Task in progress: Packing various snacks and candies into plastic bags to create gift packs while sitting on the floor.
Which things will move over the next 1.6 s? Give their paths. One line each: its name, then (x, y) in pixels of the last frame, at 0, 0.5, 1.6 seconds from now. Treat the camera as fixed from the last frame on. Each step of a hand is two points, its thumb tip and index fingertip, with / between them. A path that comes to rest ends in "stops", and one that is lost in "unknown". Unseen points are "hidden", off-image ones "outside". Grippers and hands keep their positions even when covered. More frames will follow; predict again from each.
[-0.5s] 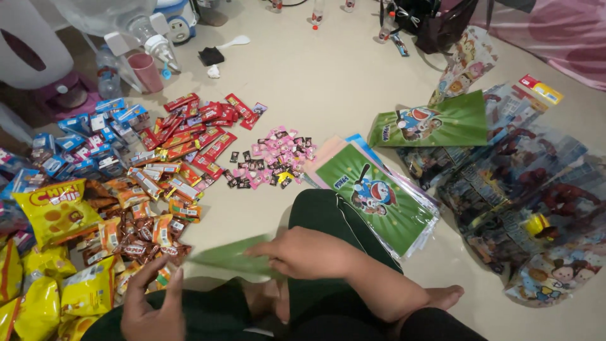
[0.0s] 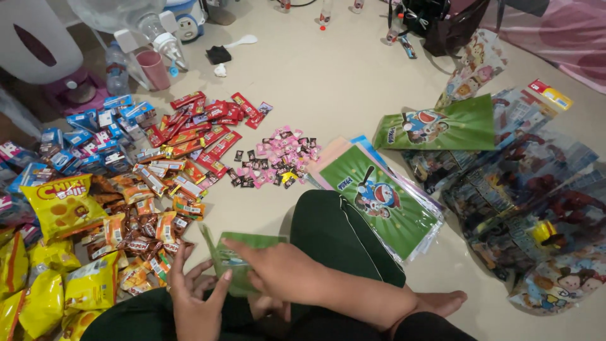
green cartoon plastic gift bag: (244, 260) (234, 251) (209, 216)
left hand: (228, 275)/(182, 245) (219, 281)/(178, 249) (183, 241)/(177, 210)
right hand: (254, 273)/(226, 242) (261, 253)/(241, 224) (231, 201)/(217, 185)

